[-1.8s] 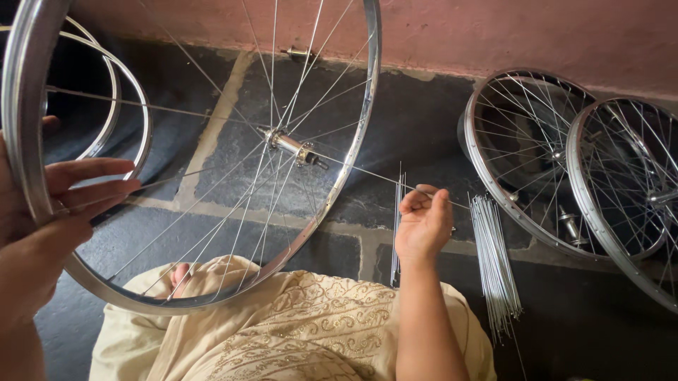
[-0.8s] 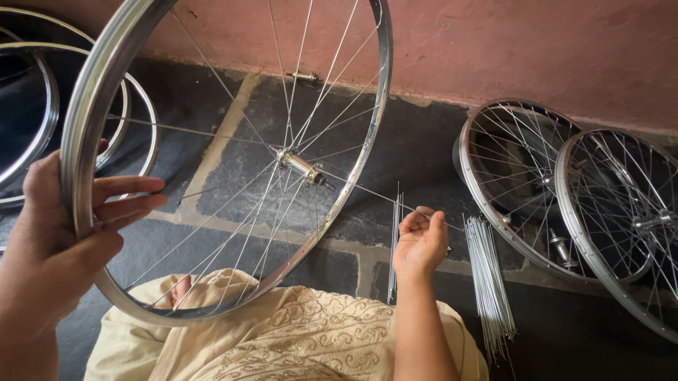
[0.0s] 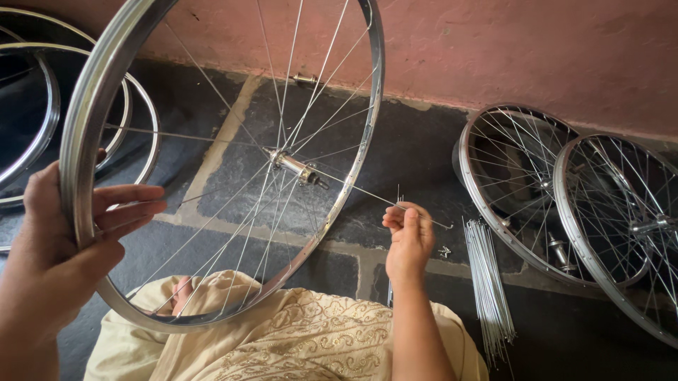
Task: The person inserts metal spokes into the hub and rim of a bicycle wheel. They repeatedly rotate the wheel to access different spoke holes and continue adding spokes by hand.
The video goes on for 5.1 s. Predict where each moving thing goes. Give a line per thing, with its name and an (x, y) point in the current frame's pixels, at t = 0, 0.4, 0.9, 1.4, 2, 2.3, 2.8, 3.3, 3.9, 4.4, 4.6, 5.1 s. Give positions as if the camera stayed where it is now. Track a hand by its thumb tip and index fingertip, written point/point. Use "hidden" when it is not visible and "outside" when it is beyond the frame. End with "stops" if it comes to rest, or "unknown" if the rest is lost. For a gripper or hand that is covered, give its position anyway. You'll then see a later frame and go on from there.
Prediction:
partly laced bicycle wheel: (246, 148) (267, 155) (280, 165) (278, 159) (289, 161) (296, 163) (295, 161) (296, 164) (281, 165) (272, 172) (265, 163) (281, 147)
metal spoke: (381, 199) (329, 174) (317, 179) (266, 163) (241, 146) (249, 143) (266, 146) (270, 159) hidden hidden hidden hidden
left hand: (110, 246)/(95, 154) (148, 261)/(133, 177) (220, 184)/(241, 183) (216, 146)/(221, 143) (190, 121)/(193, 121) (217, 110)/(197, 107) (252, 118)/(261, 106) (244, 121)/(263, 114) (161, 253)/(192, 220) (180, 290)/(181, 254) (164, 266)/(174, 232) (164, 195)/(185, 169)
right hand: (413, 212)/(405, 206) (366, 184)/(363, 179) (314, 186)/(341, 166) (321, 182)/(348, 167) (324, 184)/(337, 172) (317, 182)/(329, 173) (318, 185)/(332, 175) (320, 187)/(335, 176) (320, 185)/(335, 173) (402, 214)/(410, 205) (443, 257)/(451, 251) (454, 259)/(457, 258)

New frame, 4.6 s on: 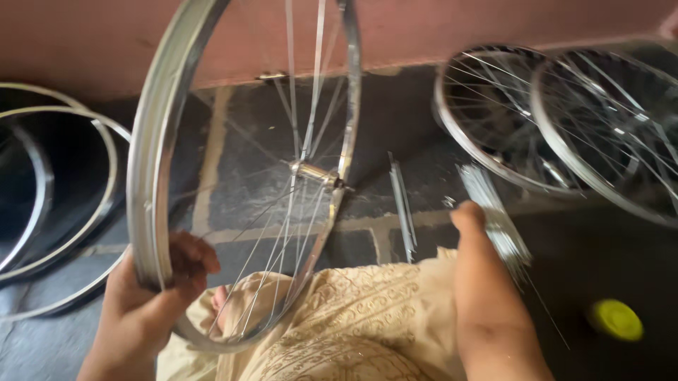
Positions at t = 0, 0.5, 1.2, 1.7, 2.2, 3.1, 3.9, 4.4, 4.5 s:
partly laced bicycle wheel: (260, 164) (271, 144) (278, 145) (303, 161) (338, 156) (309, 167) (305, 170) stops
small spoke nipple: hidden hidden hidden hidden (350, 317) hidden (345, 205) (342, 221) (340, 223)
left hand: (197, 281)/(197, 249) (179, 217)/(190, 189) (201, 232)/(214, 208) (338, 230)/(332, 215) (354, 214)/(362, 205) (348, 202)/(357, 197) stops
right hand: (451, 210)/(457, 203) (462, 209)/(465, 208) (448, 190)/(455, 187) (350, 325)/(350, 318) (353, 325)/(356, 314) (407, 278)/(408, 269) (356, 216)/(349, 204) (353, 233)/(343, 222) (349, 234)/(340, 224)

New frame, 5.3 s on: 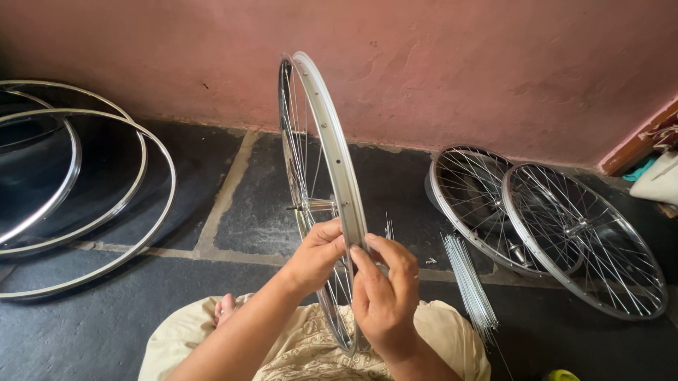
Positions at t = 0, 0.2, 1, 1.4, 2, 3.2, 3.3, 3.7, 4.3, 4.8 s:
left hand: (350, 239)/(364, 238) (351, 242)/(357, 237) (350, 239)/(360, 244) (352, 240)/(363, 245) (351, 243)/(362, 245) (351, 248)/(362, 251) (349, 245)/(359, 241) (339, 209)/(346, 204) (338, 210)/(342, 206) (335, 199)/(348, 194)
right hand: (361, 264)/(356, 246) (367, 284)/(365, 263) (347, 334)/(367, 315) (347, 334)/(367, 316) (347, 334)/(366, 319) (346, 333)/(364, 317) (346, 333)/(365, 315) (344, 333)/(363, 316) (343, 329)/(362, 312) (338, 327)/(359, 310)

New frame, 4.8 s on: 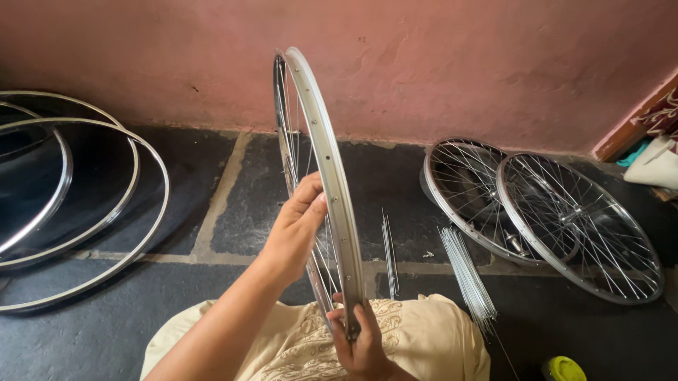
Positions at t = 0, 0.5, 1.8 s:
partly laced bicycle wheel: (319, 197) (321, 206) (283, 188)
left hand: (328, 197)/(341, 192) (335, 207)/(343, 206) (298, 218)/(285, 187)
right hand: (339, 325)/(358, 307) (343, 321)/(360, 308) (278, 359)/(272, 321)

